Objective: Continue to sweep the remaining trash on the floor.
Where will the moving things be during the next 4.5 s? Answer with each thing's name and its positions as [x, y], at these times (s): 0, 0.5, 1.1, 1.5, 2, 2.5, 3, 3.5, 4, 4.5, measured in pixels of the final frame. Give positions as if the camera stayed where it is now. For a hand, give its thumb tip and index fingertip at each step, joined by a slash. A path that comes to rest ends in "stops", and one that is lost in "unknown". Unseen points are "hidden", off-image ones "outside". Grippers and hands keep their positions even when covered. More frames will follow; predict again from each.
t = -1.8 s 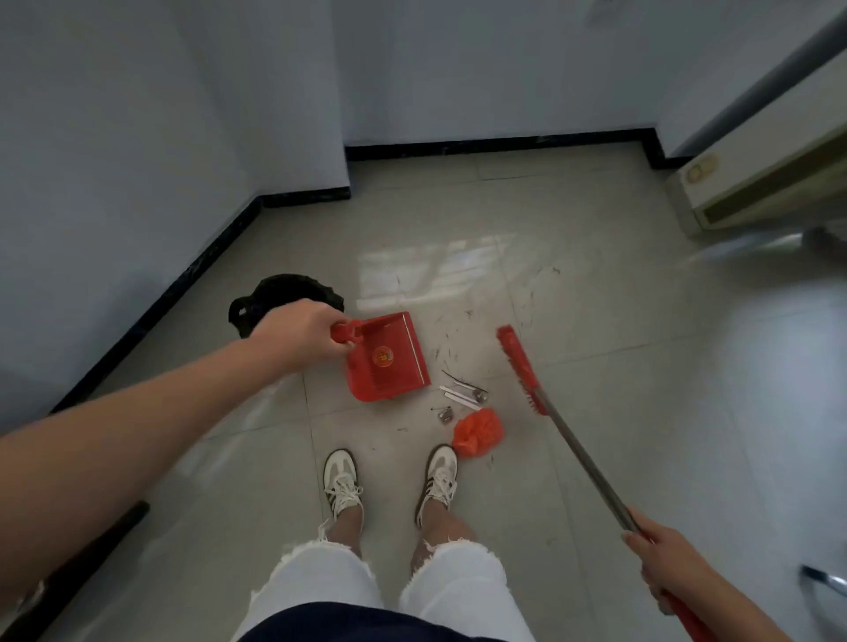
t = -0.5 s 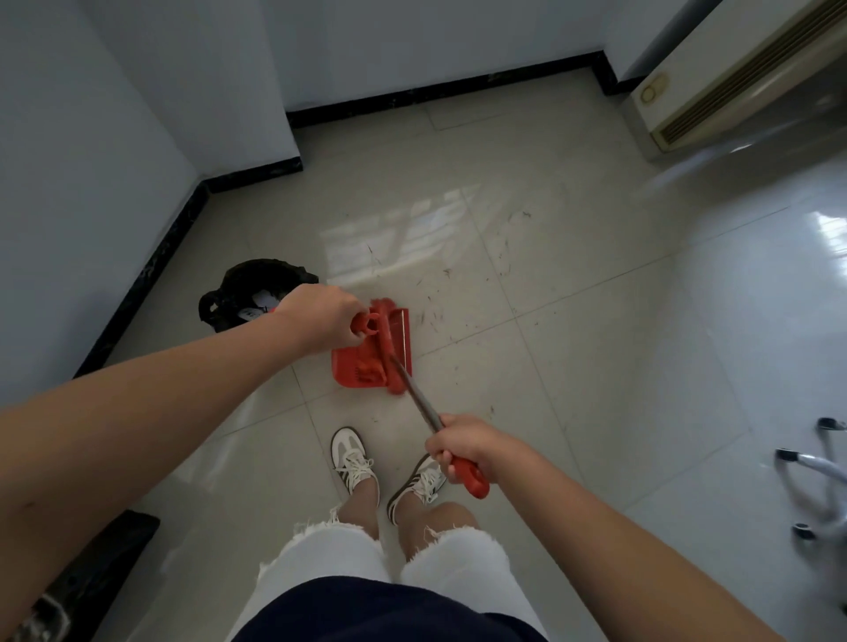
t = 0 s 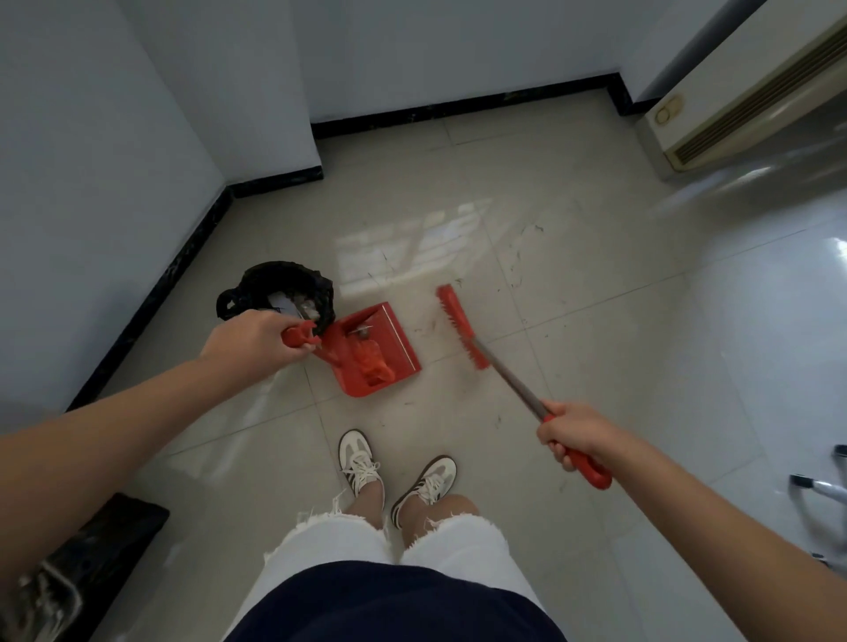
red broom with metal handle: [464, 328] [422, 330] [394, 331] [438, 215] [414, 301] [448, 273] [497, 243] [442, 303] [404, 347] [395, 328]
red long-handled dustpan: [371, 349] [370, 352] [365, 352] [377, 315] [394, 295] [408, 313] [436, 302] [382, 270] [318, 313] [286, 338]
orange plastic bag: [372, 361] [368, 361] [367, 359] [385, 315] [410, 298] [421, 313] [454, 307] [397, 270] [303, 336] [270, 396]
long grey wrapper scrap: [361, 331] [358, 334] hidden hidden hidden hidden [419, 286] [364, 292] [317, 356] hidden
left hand: [313, 343]/[312, 336] [344, 362]/[340, 362] [319, 372]/[316, 366] [348, 359]/[337, 351] [366, 332]/[356, 328] [376, 346]/[367, 339] [314, 436]/[297, 428] [271, 611]/[290, 623] outside [348, 639]/outside
right hand: [550, 441]/[530, 420] [482, 445]/[469, 438] [558, 392]/[526, 367] [519, 277]/[507, 278] [549, 354]/[508, 345] [637, 285]/[592, 269] [622, 246]/[599, 244] [563, 275]/[529, 265] [527, 286]/[492, 277] [506, 268]/[473, 259]

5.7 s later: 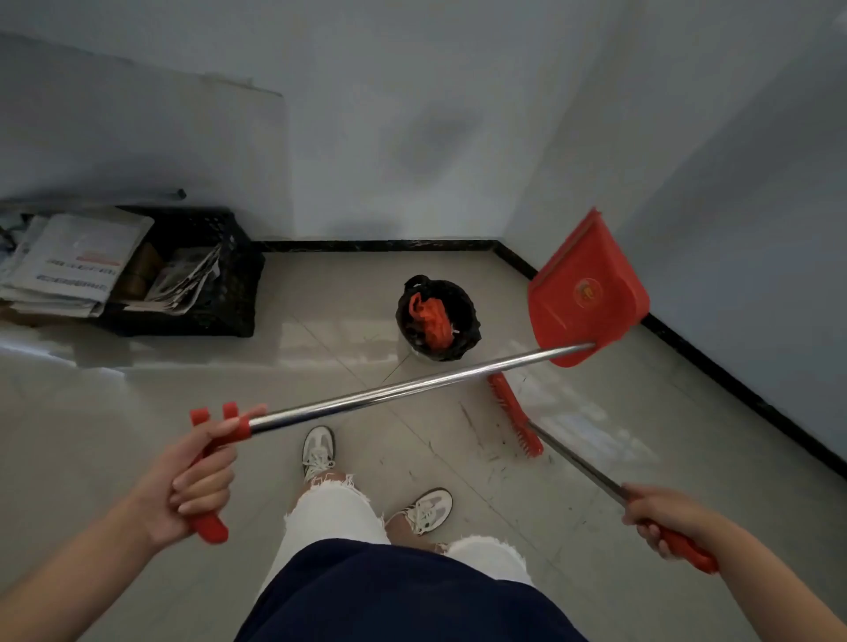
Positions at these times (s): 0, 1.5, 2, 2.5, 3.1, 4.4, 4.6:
red broom with metal handle: [519, 416] [758, 530] [704, 507] [563, 468] outside [554, 432] [581, 451]
red long-handled dustpan: [588, 291] [652, 427] [645, 418] [552, 375] [551, 401] [545, 370] [543, 362]
left hand: [250, 415]/[257, 447] [602, 410]/[621, 414] [597, 395]/[603, 397] [539, 345]/[526, 339] [533, 363]/[537, 369] [521, 353]/[522, 357] [510, 346]/[508, 349]
right hand: [637, 531]/[624, 496] [717, 624]/[720, 620] [595, 584]/[585, 583] [480, 606]/[503, 566] outside [502, 482]/[513, 479] [573, 576]/[583, 565]

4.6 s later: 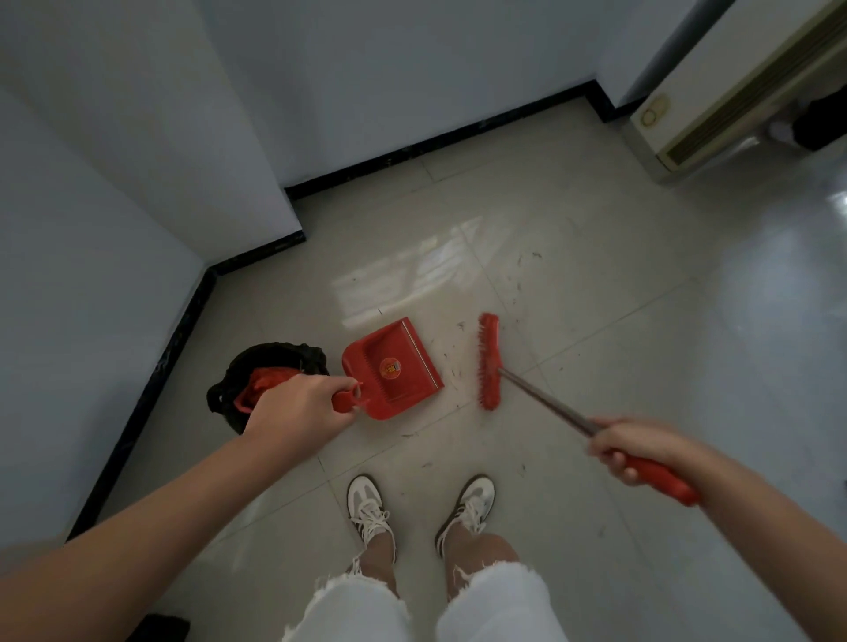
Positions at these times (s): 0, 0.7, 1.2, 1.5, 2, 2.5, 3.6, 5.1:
red broom with metal handle: [491, 361] [551, 291] [473, 446] [444, 492] [480, 434] [366, 514] [361, 564] outside
red long-handled dustpan: [390, 368] [460, 407] [417, 518] [376, 574] [341, 597] [306, 592] outside outside
left hand: [356, 401]/[359, 402] [407, 480]/[429, 454] [351, 605]/[357, 596] outside outside outside outside outside
right hand: [599, 447]/[592, 428] [612, 383]/[613, 386] [553, 594]/[536, 567] [566, 589]/[546, 575] [551, 521]/[545, 524] outside/[441, 619] outside outside

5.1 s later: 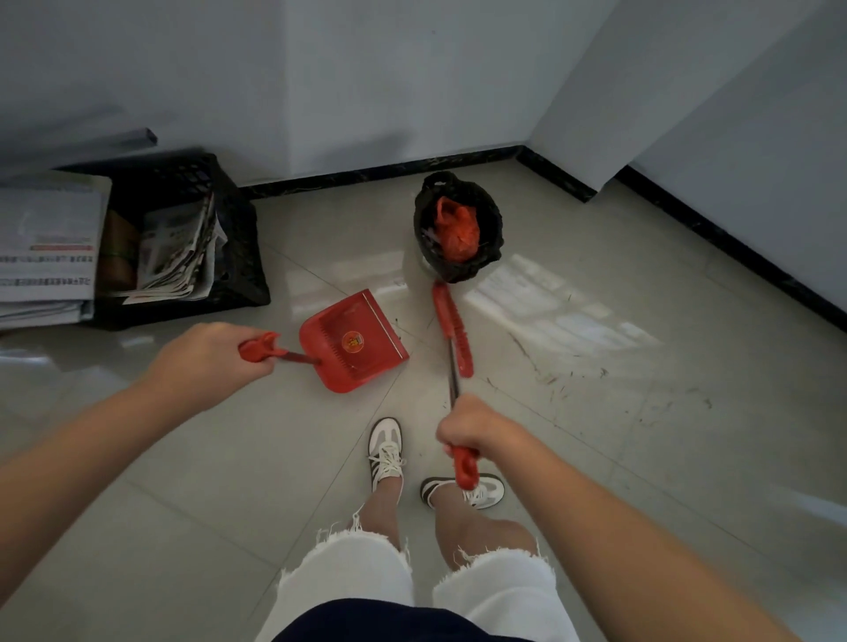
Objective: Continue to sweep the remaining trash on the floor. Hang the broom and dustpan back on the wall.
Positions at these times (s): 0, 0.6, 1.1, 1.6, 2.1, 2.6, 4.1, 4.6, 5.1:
red broom with metal handle: [453, 330] [376, 354] [515, 358] [609, 442] [568, 417] [561, 406] outside outside outside
red long-handled dustpan: [352, 342] [329, 342] [380, 365] [609, 367] [552, 251] [528, 259] outside outside [776, 146]
left hand: [276, 361]/[277, 344] [245, 382]/[243, 374] [221, 380]/[218, 365] [254, 385]/[256, 372] [309, 342]/[299, 378] [404, 377]/[397, 412] outside outside [792, 189]/[764, 184]
right hand: [453, 440]/[450, 445] [552, 474]/[510, 414] [678, 483]/[642, 447] [757, 533]/[762, 529] [761, 533]/[714, 485] [741, 494]/[700, 456] outside outside outside

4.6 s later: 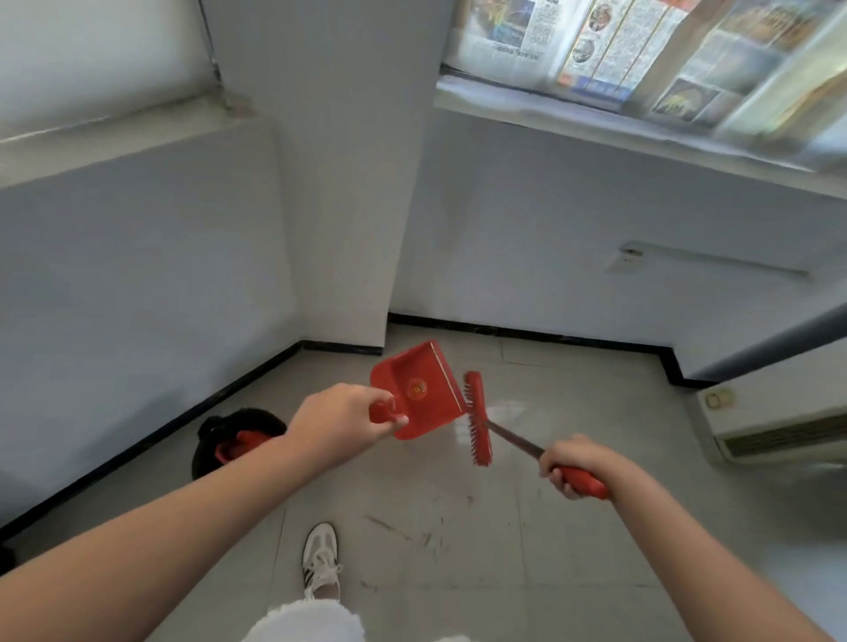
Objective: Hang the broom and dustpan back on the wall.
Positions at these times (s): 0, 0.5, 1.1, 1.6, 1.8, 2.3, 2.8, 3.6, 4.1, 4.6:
red broom with metal handle: [478, 418] [418, 355] [383, 334] [387, 369] [396, 378] [452, 372] [444, 238] [346, 53] [347, 58] [348, 73]
red long-handled dustpan: [417, 389] [393, 360] [409, 397] [405, 399] [411, 406] [435, 444] [481, 347] [326, 161] [308, 116] [301, 127]
left hand: [409, 416]/[390, 412] [414, 392]/[404, 386] [403, 411]/[422, 388] [409, 441]/[419, 430] [409, 452]/[424, 438] [427, 388]/[428, 384] [439, 256]/[425, 248] [354, 80]/[368, 74] [343, 85]/[362, 91] [349, 106]/[361, 111]
right hand: [551, 479]/[554, 467] [476, 404]/[478, 394] [434, 394]/[433, 385] [432, 426]/[431, 413] [426, 449]/[421, 436] [453, 372]/[441, 362] [447, 169]/[435, 159] [339, 41]/[333, 43] [340, 56]/[336, 62] [339, 61]/[345, 78]

